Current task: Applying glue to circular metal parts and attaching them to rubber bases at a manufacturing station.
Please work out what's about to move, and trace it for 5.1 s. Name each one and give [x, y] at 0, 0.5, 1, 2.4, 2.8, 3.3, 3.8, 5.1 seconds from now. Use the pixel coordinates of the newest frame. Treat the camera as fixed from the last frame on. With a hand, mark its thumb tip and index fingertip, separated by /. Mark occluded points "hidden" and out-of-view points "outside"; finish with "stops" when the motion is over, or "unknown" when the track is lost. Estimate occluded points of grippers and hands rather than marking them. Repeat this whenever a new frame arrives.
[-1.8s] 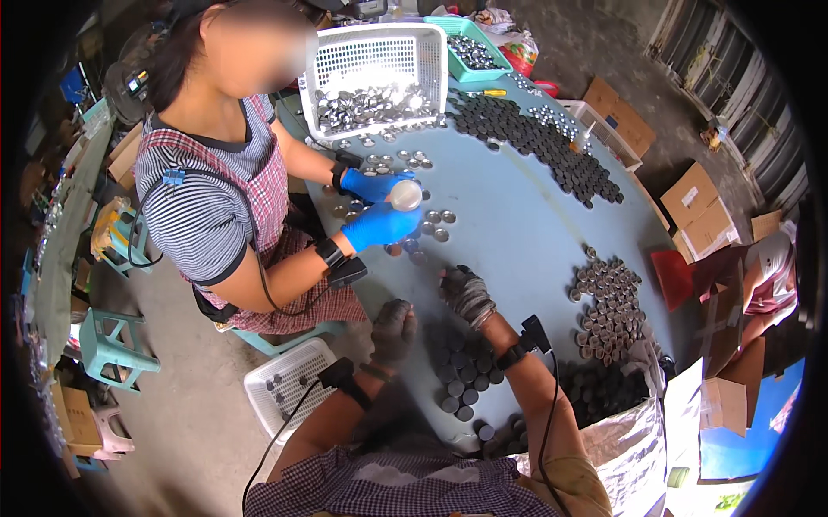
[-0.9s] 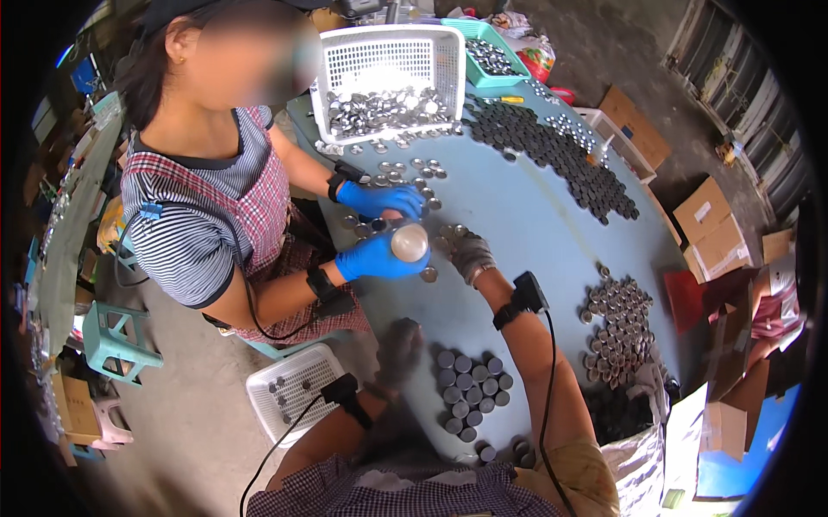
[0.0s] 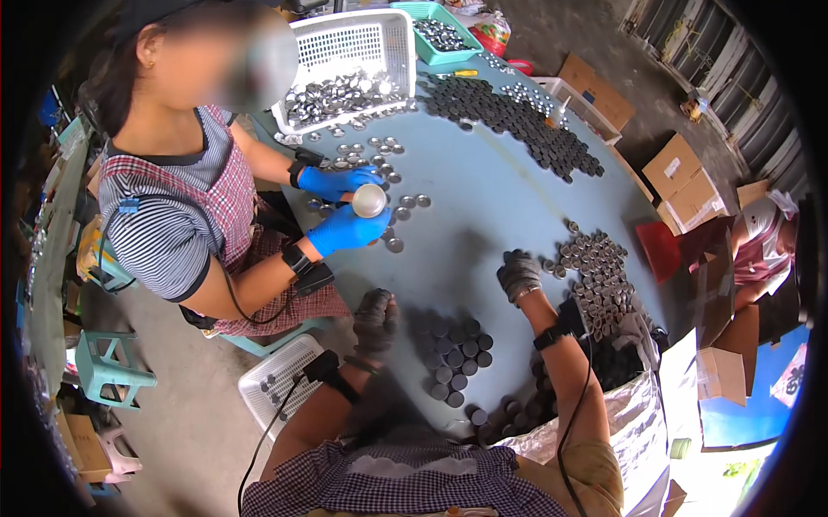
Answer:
black rubber base: hidden [454, 296] [447, 246] [536, 261] stops
left hand: [390, 302]/[389, 297] [388, 303]/[388, 297] [389, 302]/[389, 299] [387, 302]/[387, 299] [389, 300]/[388, 295] [389, 302]/[389, 297] [413, 321]/[411, 300] [410, 265]/[405, 254]
right hand: [499, 272]/[501, 267] [449, 316]/[451, 305] [444, 260]/[450, 253] [494, 247]/[500, 246] [451, 335]/[444, 316] [445, 314]/[444, 295] [451, 314]/[449, 303] [445, 271]/[448, 266]

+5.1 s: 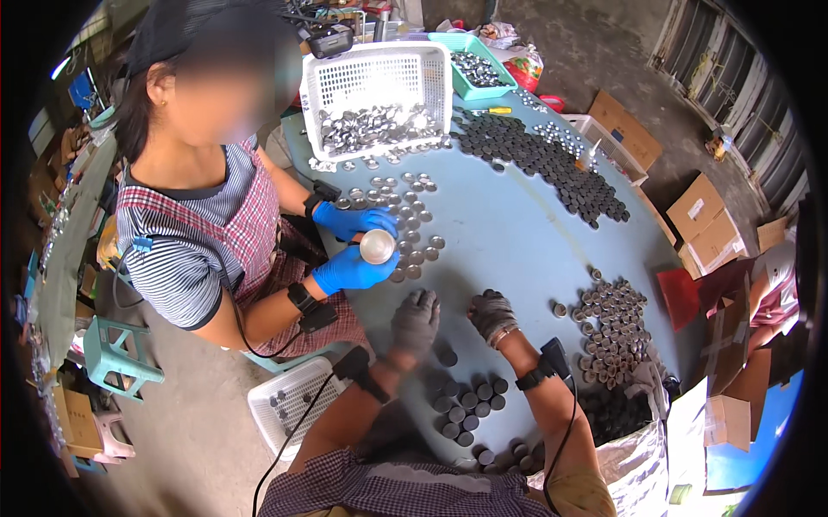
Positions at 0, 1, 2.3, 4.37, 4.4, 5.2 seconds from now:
black rubber base: hidden hidden hidden [476, 309] [471, 308] [503, 322]
left hand: [435, 306]/[430, 296] [436, 318]/[433, 312] [421, 369]/[423, 359] [413, 310]/[411, 306] [412, 316]/[411, 315] [444, 342]/[447, 329]
right hand: [468, 313]/[472, 309] [474, 319]/[477, 313] [452, 371]/[443, 353] [468, 323]/[468, 317] [463, 324]/[466, 318] [493, 338]/[495, 328]

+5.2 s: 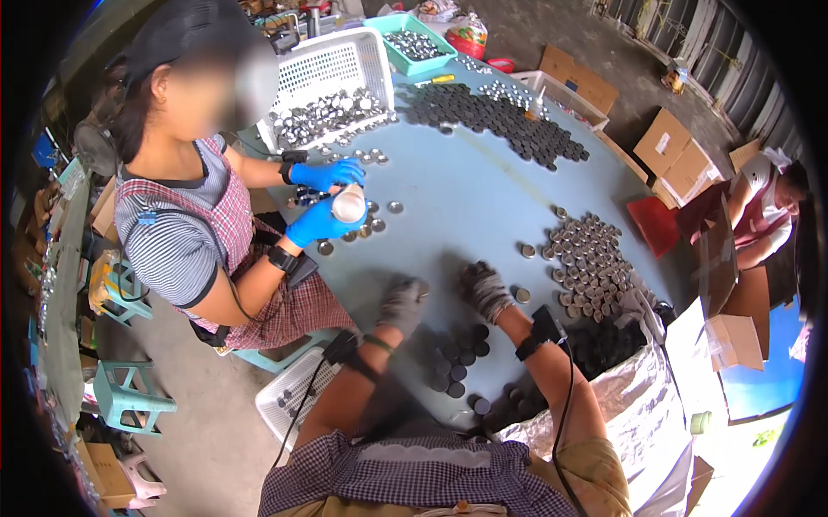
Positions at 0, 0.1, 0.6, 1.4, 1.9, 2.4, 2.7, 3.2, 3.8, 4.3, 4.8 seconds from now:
black rubber base: [471, 270] [502, 263] [516, 268] [516, 268] [516, 268] hidden hidden hidden hidden hidden hidden
black rubber base: [422, 288] [460, 282] [516, 291] [516, 291] [516, 291] hidden hidden hidden hidden hidden hidden
round metal cap: hidden hidden hidden hidden hidden [374, 289] [374, 289] [374, 289] [382, 298] [385, 304] [428, 311]
left hand: [416, 298]/[416, 285] [440, 300]/[442, 284] [427, 345]/[442, 333] [400, 313]/[396, 301] [400, 312]/[393, 296] [389, 309]/[387, 298] [399, 320]/[396, 307] [401, 327]/[398, 313] [384, 300]/[382, 291] [387, 310]/[383, 302] [423, 318]/[422, 308]
right hand: [465, 287]/[466, 278] [489, 279]/[489, 270] [473, 337]/[460, 322] [454, 286]/[455, 279] [454, 256]/[458, 242] [520, 234]/[528, 225] [499, 253]/[504, 245] [462, 266]/[462, 260] [482, 283]/[485, 279] [481, 279]/[484, 276] [480, 296]/[484, 297]

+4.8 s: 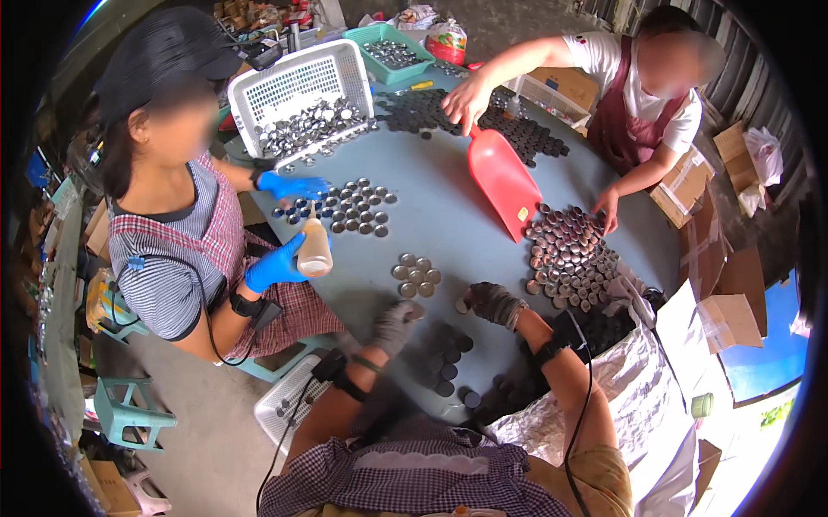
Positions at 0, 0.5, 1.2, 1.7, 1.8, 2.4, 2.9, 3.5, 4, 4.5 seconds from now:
left hand: [412, 317]/[411, 308] [402, 328]/[401, 315] [419, 344]/[417, 329] [402, 335]/[399, 318] [393, 338]/[389, 320] [408, 302]/[402, 288] [409, 299]/[407, 298] [417, 325]/[416, 308] [412, 338]/[412, 324] [431, 354]/[441, 340]
right hand: [468, 295]/[472, 296] [470, 299]/[466, 289] [438, 331]/[435, 323] [441, 321]/[437, 305] [449, 320]/[447, 305] [437, 284]/[438, 278] [459, 301]/[459, 295] [454, 314]/[452, 303] [493, 294]/[489, 276] [455, 349]/[447, 339]

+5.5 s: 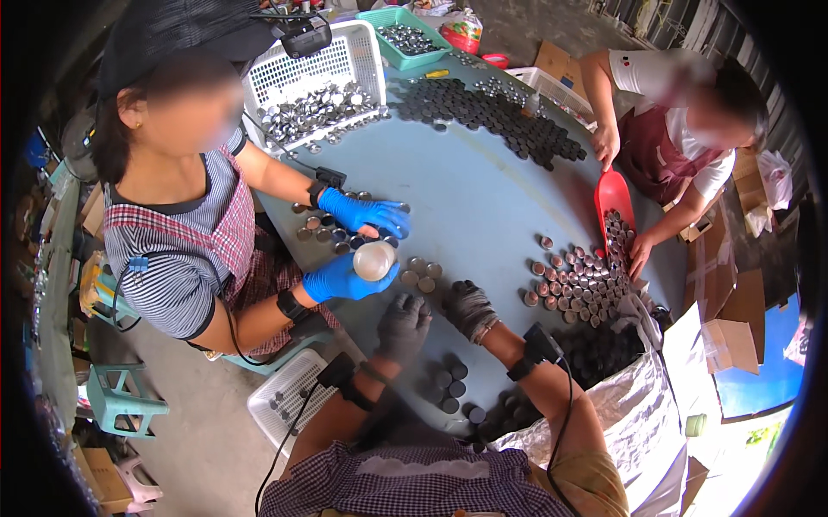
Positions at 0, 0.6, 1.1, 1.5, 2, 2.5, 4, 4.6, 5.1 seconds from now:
round metal cap: hidden hidden hidden hidden [407, 279] [407, 279] [407, 279] [397, 273] [407, 311]
left hand: [426, 315]/[422, 301] [432, 287]/[430, 281] [426, 278]/[424, 271] [431, 289]/[432, 277] [435, 323]/[437, 311] [436, 393]/[436, 372] [414, 328]/[411, 317] [412, 288]/[405, 277] [408, 310]/[405, 302]
right hand: [444, 305]/[446, 301] [464, 318]/[464, 311] [463, 313]/[461, 308] [463, 311]/[461, 305] [471, 324]/[474, 317] [496, 304]/[490, 293] [435, 273]/[439, 268] [467, 300]/[464, 298] [470, 304]/[474, 297]

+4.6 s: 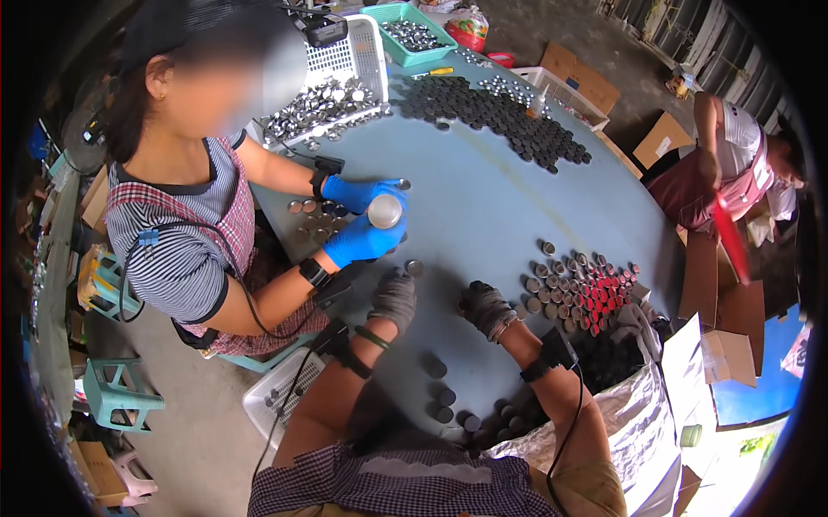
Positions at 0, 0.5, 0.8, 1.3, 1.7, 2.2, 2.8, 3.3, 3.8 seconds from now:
black rubber base: [437, 368] [437, 368] [437, 368] [437, 368] [452, 377] [451, 306] [446, 307] [430, 259] [461, 273]
round metal cap: [397, 275] [406, 315] [424, 326] hidden hidden hidden hidden hidden hidden
left hand: [412, 291]/[406, 280] [407, 313]/[405, 306] [414, 325]/[417, 311] [421, 358]/[429, 346] [417, 358]/[422, 342] [403, 346]/[406, 326] [399, 340]/[396, 319] [404, 334]/[400, 317] [421, 258]/[414, 243]
right hand: [467, 305]/[465, 303] [470, 309]/[474, 303] [462, 326]/[462, 319] [487, 308]/[484, 296] [459, 396]/[443, 382] [442, 322]/[445, 318] [446, 321]/[448, 310] [420, 272]/[425, 269] [452, 288]/[454, 282]

